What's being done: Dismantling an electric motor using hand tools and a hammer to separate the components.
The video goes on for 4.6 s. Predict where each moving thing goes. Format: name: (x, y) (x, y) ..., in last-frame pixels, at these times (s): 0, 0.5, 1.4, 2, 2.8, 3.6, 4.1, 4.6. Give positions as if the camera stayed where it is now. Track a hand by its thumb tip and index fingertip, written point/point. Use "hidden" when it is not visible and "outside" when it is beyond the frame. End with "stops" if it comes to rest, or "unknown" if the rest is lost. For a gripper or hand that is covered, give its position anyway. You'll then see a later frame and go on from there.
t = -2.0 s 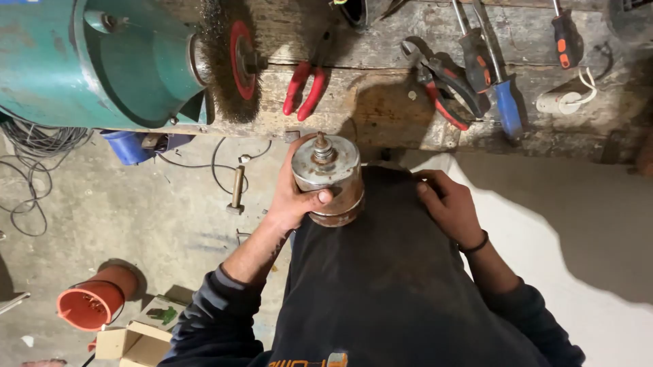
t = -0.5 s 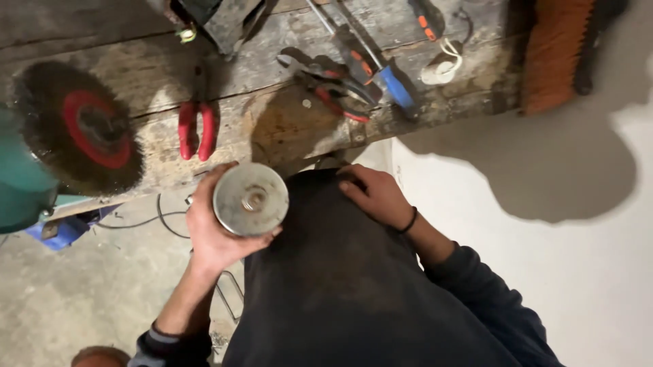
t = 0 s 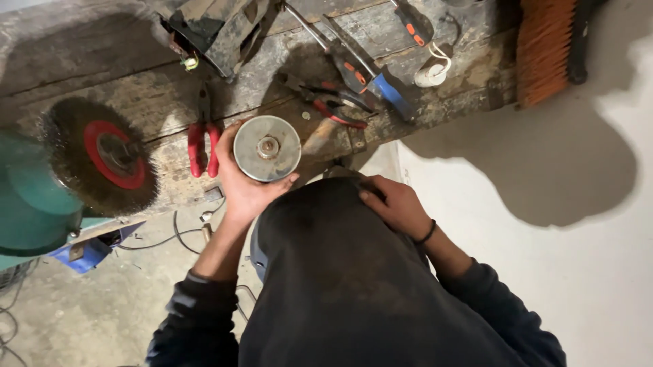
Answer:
cylindrical metal electric motor: (267, 150) (268, 153) (281, 153) (279, 147) (287, 151) (324, 154) stops
black and orange flat screwdriver: (410, 20) (410, 20) (410, 20) hidden hidden (392, 196) (391, 188) (394, 187)
left hand: (295, 174)/(237, 125) (296, 175)/(235, 133) (296, 185)/(258, 120) (294, 178)/(254, 122) (306, 186)/(287, 118) (330, 177)/(321, 139) (332, 173)/(322, 150) (332, 175)/(328, 149)
right hand: (363, 195)/(364, 182) (360, 193)/(359, 182) (429, 50)/(430, 43) (417, 23)/(425, 8) (431, 19)/(432, 13) (407, 219)/(402, 196) (405, 217)/(398, 198) (407, 212)/(399, 192)

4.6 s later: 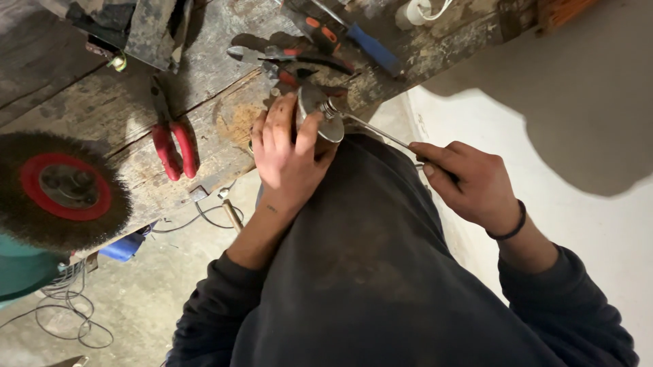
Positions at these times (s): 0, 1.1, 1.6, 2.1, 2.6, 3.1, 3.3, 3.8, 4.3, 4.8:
cylindrical metal electric motor: (317, 119) (337, 134) (340, 133) (339, 127) (333, 134) (333, 132) (334, 132) (331, 134) (329, 134) (336, 147)
black and orange flat screwdriver: (402, 145) (389, 162) (386, 163) (377, 155) (371, 162) (388, 162) (389, 160) (389, 153) (366, 155) (409, 170)
left hand: (332, 137)/(316, 110) (339, 156)/(332, 80) (339, 148)/(333, 80) (345, 150)/(335, 75) (337, 156)/(333, 80) (336, 157)/(335, 86) (336, 156)/(335, 87) (334, 155)/(337, 86) (335, 148)/(326, 77) (340, 167)/(337, 89)
right hand: (426, 168)/(413, 146) (402, 189)/(398, 167) (396, 190)/(394, 168) (389, 191)/(388, 162) (380, 191)/(381, 166) (399, 191)/(397, 164) (400, 189)/(397, 162) (405, 187)/(395, 153) (381, 204)/(372, 162) (409, 202)/(418, 175)

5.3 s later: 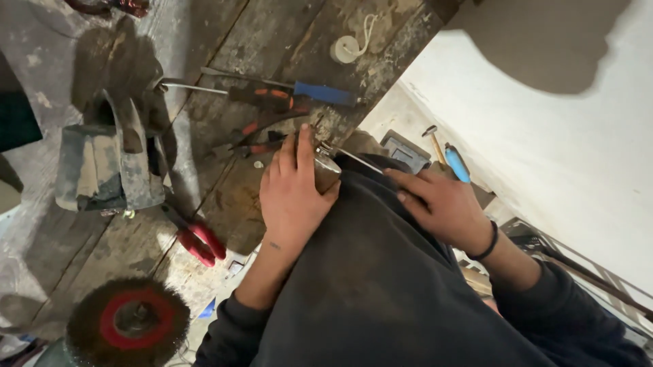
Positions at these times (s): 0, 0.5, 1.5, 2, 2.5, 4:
cylindrical metal electric motor: (323, 168) (327, 163) (319, 160) (321, 160) (314, 158) (319, 166)
black and orange flat screwdriver: (380, 171) (375, 165) (379, 163) (369, 158) (343, 165) (370, 159)
left hand: (336, 184)/(303, 124) (340, 178)/(300, 120) (336, 182)/(298, 120) (335, 179)/(293, 122) (333, 169)/(281, 120) (339, 174)/(308, 155)
right hand: (401, 197)/(391, 172) (397, 194)/(382, 167) (404, 181)/(388, 160) (391, 184)/(373, 163) (367, 210)/(353, 170) (398, 180)/(377, 159)

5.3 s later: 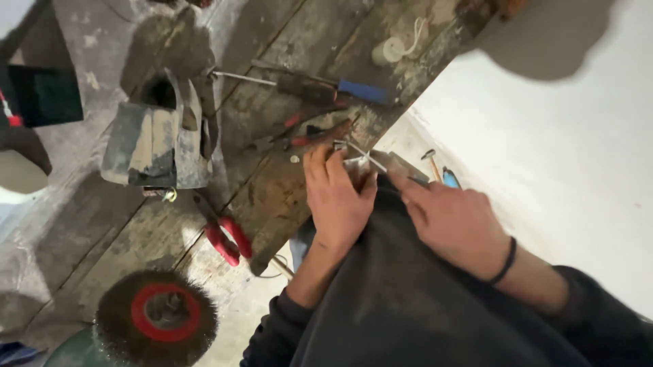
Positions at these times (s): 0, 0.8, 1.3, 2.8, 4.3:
black and orange flat screwdriver: (385, 169) (405, 160) (396, 163) (411, 154) (402, 159)
right hand: (407, 198)/(393, 169) (434, 184)/(411, 160) (419, 189)/(399, 166) (438, 172)/(420, 152) (419, 181)/(412, 156)

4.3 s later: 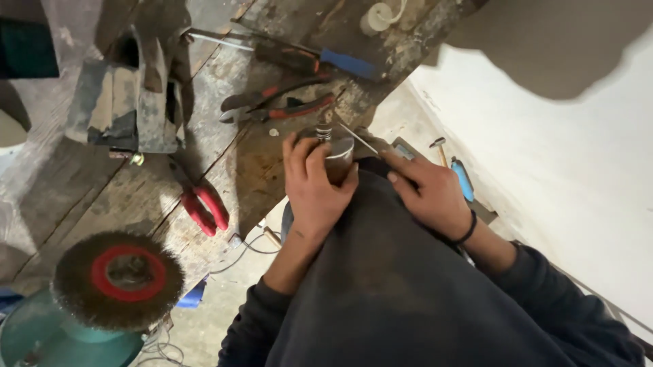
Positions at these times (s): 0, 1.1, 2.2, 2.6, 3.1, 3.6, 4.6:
cylindrical metal electric motor: (335, 156) (357, 141) (358, 142) (359, 142) (358, 140) (363, 139) (367, 143)
black and orange flat screwdriver: (379, 154) (359, 47) outside (384, 92) (338, 92) (347, 95) (359, 14)
left hand: (353, 165)/(327, 146) (373, 158)/(347, 134) (375, 161)/(348, 135) (378, 157)/(350, 131) (379, 156)/(334, 118) (379, 159)/(339, 114) (385, 162)/(352, 118)
right hand: (394, 177)/(389, 151) (354, 84)/(351, 79) outside (376, 132)/(368, 115) (352, 127)/(342, 117) (356, 122)/(348, 113) (357, 56)/(349, 30)

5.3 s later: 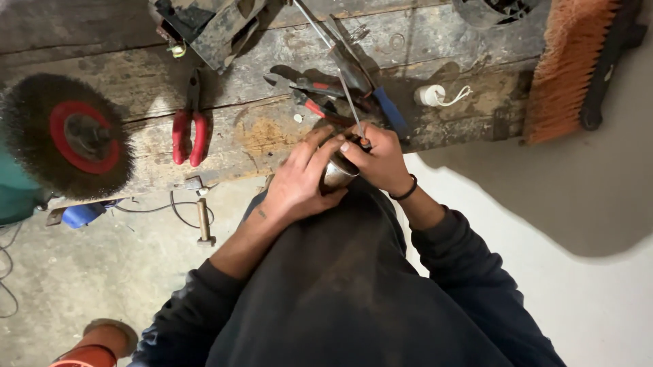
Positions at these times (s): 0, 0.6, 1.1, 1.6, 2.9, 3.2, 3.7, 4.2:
cylindrical metal electric motor: (340, 166) (336, 169) (332, 156) (332, 175) (218, 304) (212, 300) (255, 300) (289, 306)
black and orange flat screwdriver: (355, 116) (456, 92) (395, 60) (395, 54) (395, 54) (395, 54) hidden hidden
left hand: (342, 191)/(338, 137) (338, 193)/(336, 141) (340, 193)/(301, 116) (337, 209)/(313, 141) (241, 327)/(202, 274) (218, 336)/(193, 276) (269, 316)/(241, 296) (300, 312)/(279, 306)
right hand: (344, 144)/(349, 140) (425, 108)/(426, 93) (385, 79)/(399, 45) (357, 202)/(361, 157) (239, 327)/(199, 278) (277, 268)/(260, 235) (296, 228)/(280, 212) (289, 207)/(274, 196)

